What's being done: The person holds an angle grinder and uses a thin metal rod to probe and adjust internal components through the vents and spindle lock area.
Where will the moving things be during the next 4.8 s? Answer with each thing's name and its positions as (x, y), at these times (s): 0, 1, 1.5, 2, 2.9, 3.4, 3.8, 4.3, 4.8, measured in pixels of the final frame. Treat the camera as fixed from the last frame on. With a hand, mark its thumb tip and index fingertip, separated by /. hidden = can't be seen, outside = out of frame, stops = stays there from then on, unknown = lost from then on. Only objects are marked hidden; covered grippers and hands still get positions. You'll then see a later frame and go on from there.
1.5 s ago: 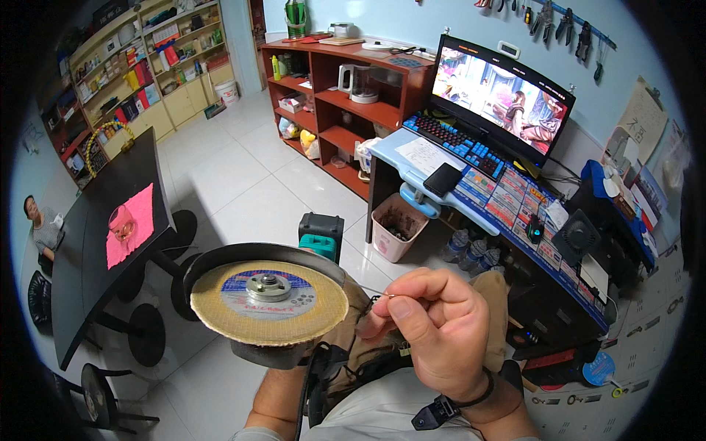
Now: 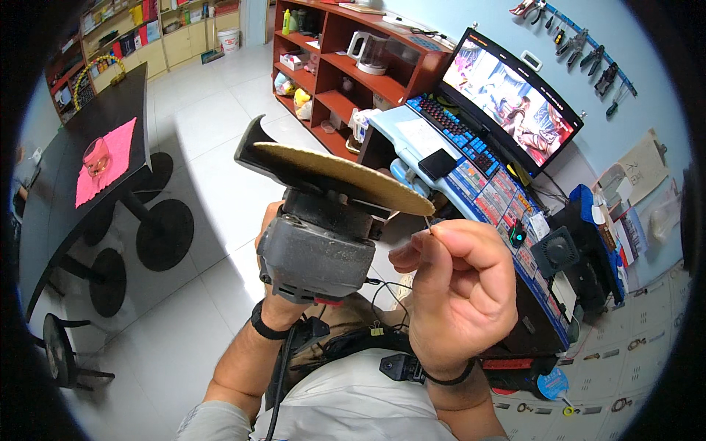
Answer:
angle grinder with yellow disc: (322, 226) (315, 222) (284, 219) (304, 216) (309, 213) (320, 212) (322, 211) (309, 202) (246, 165)
thin metal rod: (427, 223) (432, 217) (408, 222) (410, 190) (436, 200) (428, 200) (426, 205) (426, 206) (504, 212)
left hand: (326, 245)/(327, 231) (321, 248)/(325, 234) (315, 250)/(314, 232) (326, 243)/(320, 227) (319, 244)/(318, 235) (329, 238)/(323, 227) (328, 239)/(321, 227) (315, 243)/(310, 231) (312, 228)/(311, 214)
right hand: (417, 246)/(436, 231) (414, 251)/(432, 237) (412, 245)/(431, 237) (411, 231)/(429, 217) (447, 219)/(442, 215) (422, 227)/(444, 216) (421, 231)/(443, 221) (430, 232)/(443, 222) (517, 221)/(522, 206)

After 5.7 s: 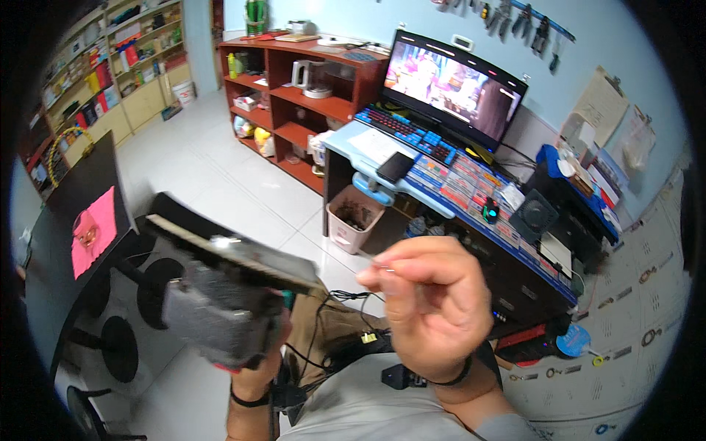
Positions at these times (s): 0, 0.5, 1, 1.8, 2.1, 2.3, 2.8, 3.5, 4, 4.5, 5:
angle grinder with yellow disc: (228, 292) (297, 269) (319, 261) (331, 249) (331, 247) (333, 245) (317, 248) (322, 244) (331, 244) (328, 242) (334, 242)
thin metal rod: (382, 268) (391, 277) (412, 253) (403, 242) (405, 239) (406, 238) (394, 245) (393, 244) (408, 239) (399, 242) (408, 237)
left hand: (290, 320)/(285, 302) (309, 318)/(303, 300) (325, 313)/(310, 290) (335, 307)/(311, 281) (334, 302)/(309, 278) (333, 305)/(308, 279) (322, 308)/(304, 278) (324, 309)/(309, 281) (334, 308)/(312, 278) (331, 306)/(312, 280) (335, 307)/(311, 274)
right hand: (387, 277)/(408, 264) (382, 289)/(404, 277) (422, 264)/(440, 259) (402, 255)/(419, 247) (406, 254)/(422, 246) (398, 253)/(409, 245) (396, 257)/(412, 249) (403, 252)/(417, 245) (421, 247)/(432, 245) (403, 255)/(419, 246) (413, 250)/(430, 242)

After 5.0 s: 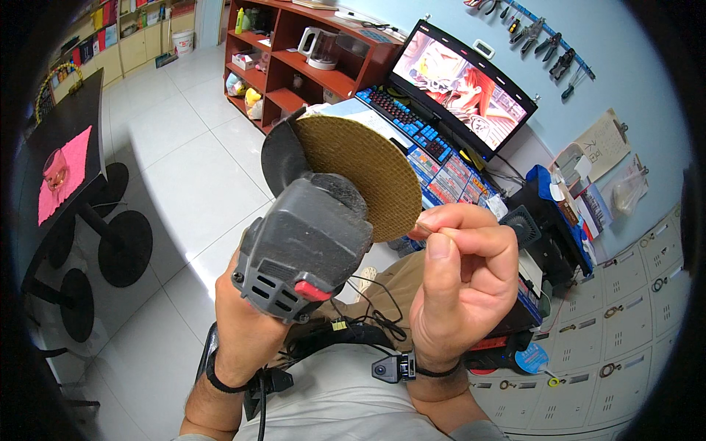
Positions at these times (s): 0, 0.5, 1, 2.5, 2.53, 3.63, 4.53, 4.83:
angle grinder with yellow disc: (321, 217) (322, 215) (309, 213) (303, 210) (304, 212) (304, 211) (299, 209) (306, 209)
thin metal rod: (425, 227) (422, 229) (410, 227) (405, 221) (404, 222) (423, 225) (436, 220) (425, 232)
left hand: (313, 293)/(289, 251) (313, 292)/(290, 251) (301, 287)/(283, 248) (295, 289)/(284, 254) (296, 290)/(284, 254) (294, 286)/(281, 253) (310, 301)/(302, 270) (312, 303)/(306, 271)
right hand: (428, 243)/(451, 237) (420, 245)/(443, 238) (404, 239)/(428, 236) (399, 235)/(422, 230) (396, 234)/(419, 229) (427, 251)/(452, 247) (460, 242)/(475, 240) (431, 252)/(452, 247)

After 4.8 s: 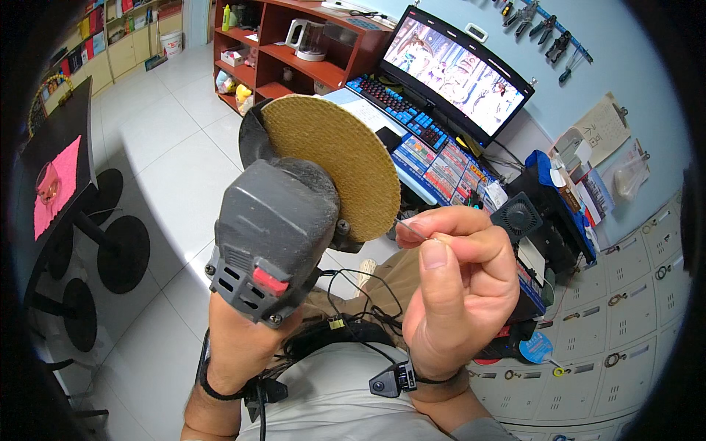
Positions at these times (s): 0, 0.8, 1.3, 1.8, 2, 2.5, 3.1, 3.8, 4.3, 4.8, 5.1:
angle grinder with yellow disc: (289, 207) (295, 212) (291, 206) (286, 205) (295, 209) (285, 208) (280, 209) (274, 205) (288, 213) (270, 212) (257, 207)
thin metal rod: (414, 229) (406, 228) (400, 227) (392, 225) (398, 227) (392, 230) (384, 228) (379, 225) (387, 228) (377, 235) (392, 217)
left hand: (301, 306)/(292, 272) (306, 303)/(295, 272) (304, 304)/(294, 269) (295, 298)/(283, 263) (303, 297)/(293, 267) (294, 300)/(285, 266) (288, 292)/(279, 261) (285, 293)/(282, 264) (290, 298)/(282, 267) (283, 291)/(277, 262) (278, 288)/(273, 260)
right hand: (420, 252)/(444, 245) (402, 251)/(429, 239) (394, 245)/(425, 241) (390, 242)/(415, 235) (390, 240)/(416, 233) (395, 247)/(413, 246) (377, 241)/(404, 237) (378, 241)/(400, 236) (380, 241)/(406, 237) (386, 254)/(407, 251) (420, 252)/(442, 254)

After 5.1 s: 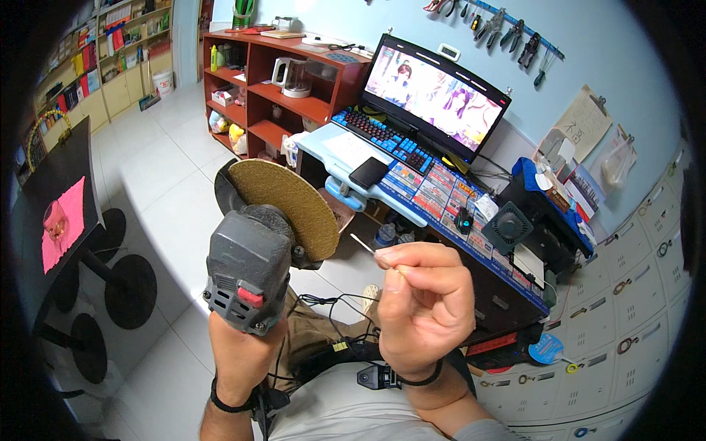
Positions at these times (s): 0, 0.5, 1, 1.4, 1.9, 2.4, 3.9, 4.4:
angle grinder with yellow disc: (258, 246) (284, 255) (290, 256) (296, 257) (293, 257) (289, 255) (277, 255) (274, 256)
thin metal rod: (367, 247) (388, 251) (382, 260) (383, 261) (379, 257) (379, 257) (363, 252) (366, 257)
left hand: (282, 315)/(275, 291) (299, 328)/(288, 299) unknown
right hand: (395, 274)/(412, 273) (397, 274)/(421, 266) (380, 278)/(406, 270) (384, 271)/(401, 271) (375, 268)/(395, 264) (379, 272)/(397, 263) (363, 264)/(381, 253) (370, 270)/(387, 261)

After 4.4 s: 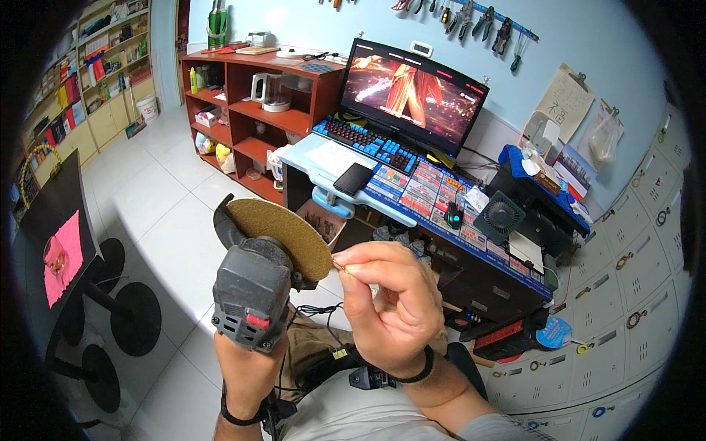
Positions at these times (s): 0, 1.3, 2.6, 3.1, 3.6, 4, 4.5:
angle grinder with yellow disc: (259, 272) (262, 270) (252, 266) (272, 270) (276, 270) stops
thin metal rod: (338, 267) (335, 259) (350, 253) (357, 253) (358, 260) (359, 259) (353, 260)
right hand: (345, 278)/(358, 268) (337, 271)/(350, 259) (367, 278)/(387, 268) (374, 278)/(398, 268) (370, 277)/(391, 267) (373, 267)/(387, 264) (351, 274)/(366, 267)

